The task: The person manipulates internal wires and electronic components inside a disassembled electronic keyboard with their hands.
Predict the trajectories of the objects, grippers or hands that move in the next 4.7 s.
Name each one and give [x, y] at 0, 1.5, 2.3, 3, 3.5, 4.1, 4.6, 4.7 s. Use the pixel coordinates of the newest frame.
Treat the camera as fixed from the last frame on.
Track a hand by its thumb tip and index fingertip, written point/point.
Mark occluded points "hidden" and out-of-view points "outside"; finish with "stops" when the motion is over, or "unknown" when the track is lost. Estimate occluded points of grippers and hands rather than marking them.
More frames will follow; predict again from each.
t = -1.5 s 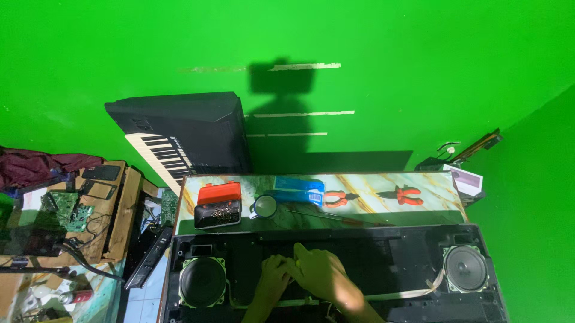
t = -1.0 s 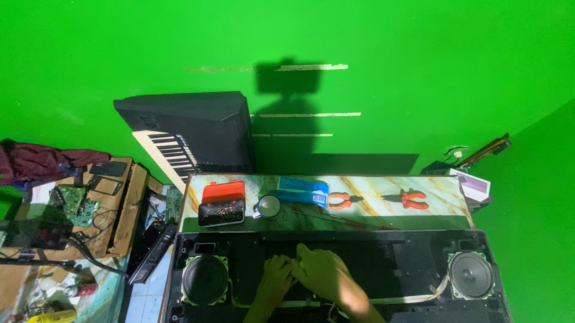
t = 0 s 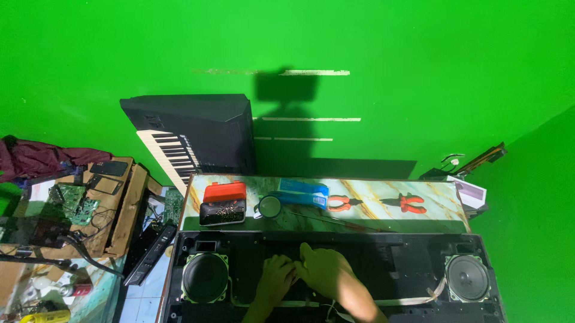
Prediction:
right hand: [302, 264]/[307, 260] [297, 257]/[309, 258] [296, 259]/[305, 256] [301, 264]/[310, 262] [296, 271]/[297, 258] [293, 268]/[295, 256] [300, 258]/[306, 246] [302, 260]/[307, 245]

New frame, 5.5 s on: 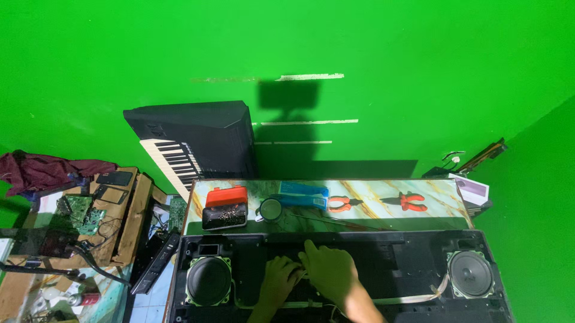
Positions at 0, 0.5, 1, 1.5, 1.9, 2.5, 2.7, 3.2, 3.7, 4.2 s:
yellow-handled screwdriver: [303, 272] [301, 269] [299, 265] [300, 262] [293, 267] [293, 262] [292, 261] [299, 256] stops
right hand: [307, 265]/[304, 245] [297, 262]/[302, 241] [297, 268]/[298, 248] [296, 271]/[298, 249] [289, 276]/[291, 256] [294, 274]/[290, 251] [293, 275]/[288, 251] [299, 260]/[295, 239] [298, 263]/[293, 243] [294, 261]/[294, 245]

